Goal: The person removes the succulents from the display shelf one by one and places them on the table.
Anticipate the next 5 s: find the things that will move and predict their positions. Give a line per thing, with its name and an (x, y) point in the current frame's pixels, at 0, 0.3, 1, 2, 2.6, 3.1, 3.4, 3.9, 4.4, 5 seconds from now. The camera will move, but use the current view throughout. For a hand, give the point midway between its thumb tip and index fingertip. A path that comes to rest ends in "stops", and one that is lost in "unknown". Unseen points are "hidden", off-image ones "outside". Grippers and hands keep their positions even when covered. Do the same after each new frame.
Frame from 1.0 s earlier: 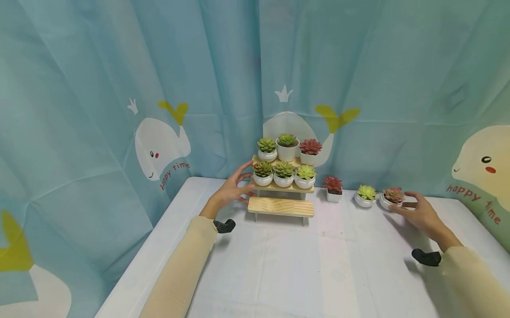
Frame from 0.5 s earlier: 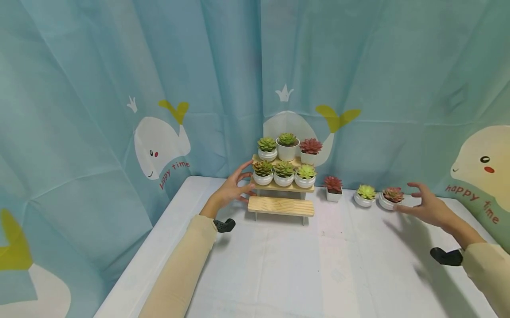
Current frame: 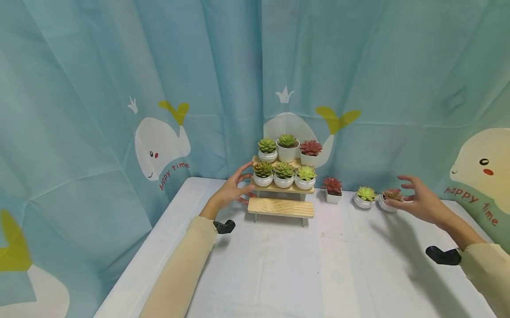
right hand: (392, 188) (383, 180) (358, 174) (331, 174) (324, 175) (320, 176) (316, 176) (311, 178) stops

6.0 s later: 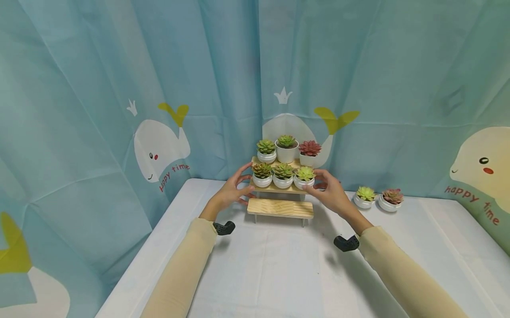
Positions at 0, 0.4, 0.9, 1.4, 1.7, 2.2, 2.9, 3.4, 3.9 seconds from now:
light green succulent in round white pot: (304, 178) (304, 178) (304, 178) (307, 178) (311, 178) (320, 178) (329, 181) (339, 190) (343, 199)
right hand: (308, 179) (308, 179) (307, 179) (311, 179) (314, 179) (324, 180) (335, 182) (345, 191) (349, 200)

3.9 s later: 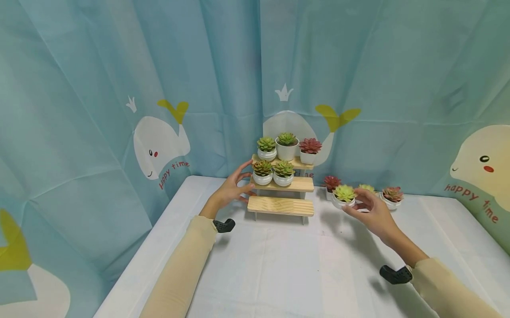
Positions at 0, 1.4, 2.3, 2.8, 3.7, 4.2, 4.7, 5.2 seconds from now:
light green succulent in round white pot: (343, 197) (336, 210) stops
right hand: (349, 198) (340, 211) (339, 214) (339, 214) (339, 215) (343, 213) (348, 203) (338, 187)

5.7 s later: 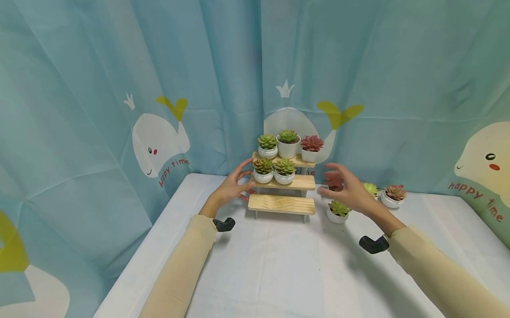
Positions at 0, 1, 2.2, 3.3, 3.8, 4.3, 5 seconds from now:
right hand: (321, 177) (295, 171) (286, 173) (285, 174) (286, 174) (288, 173) (295, 173)

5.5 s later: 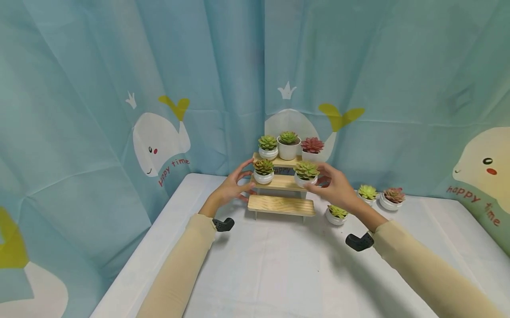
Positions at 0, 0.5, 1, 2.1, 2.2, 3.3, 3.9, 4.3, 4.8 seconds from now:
green succulent in round white pot: (306, 174) (325, 180) (347, 185) (376, 208) (376, 209) (373, 218) stops
right hand: (309, 176) (329, 181) (352, 186) (381, 210) (380, 212) (375, 220) stops

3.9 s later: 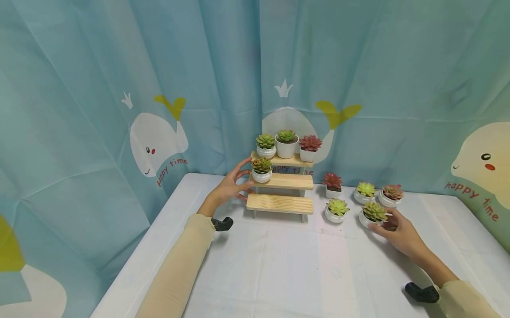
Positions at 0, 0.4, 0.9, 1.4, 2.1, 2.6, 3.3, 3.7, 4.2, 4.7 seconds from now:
right hand: (374, 218) (375, 218) (375, 218) (375, 218) (380, 216) (384, 206) (381, 185) (366, 175) (339, 170) (310, 171)

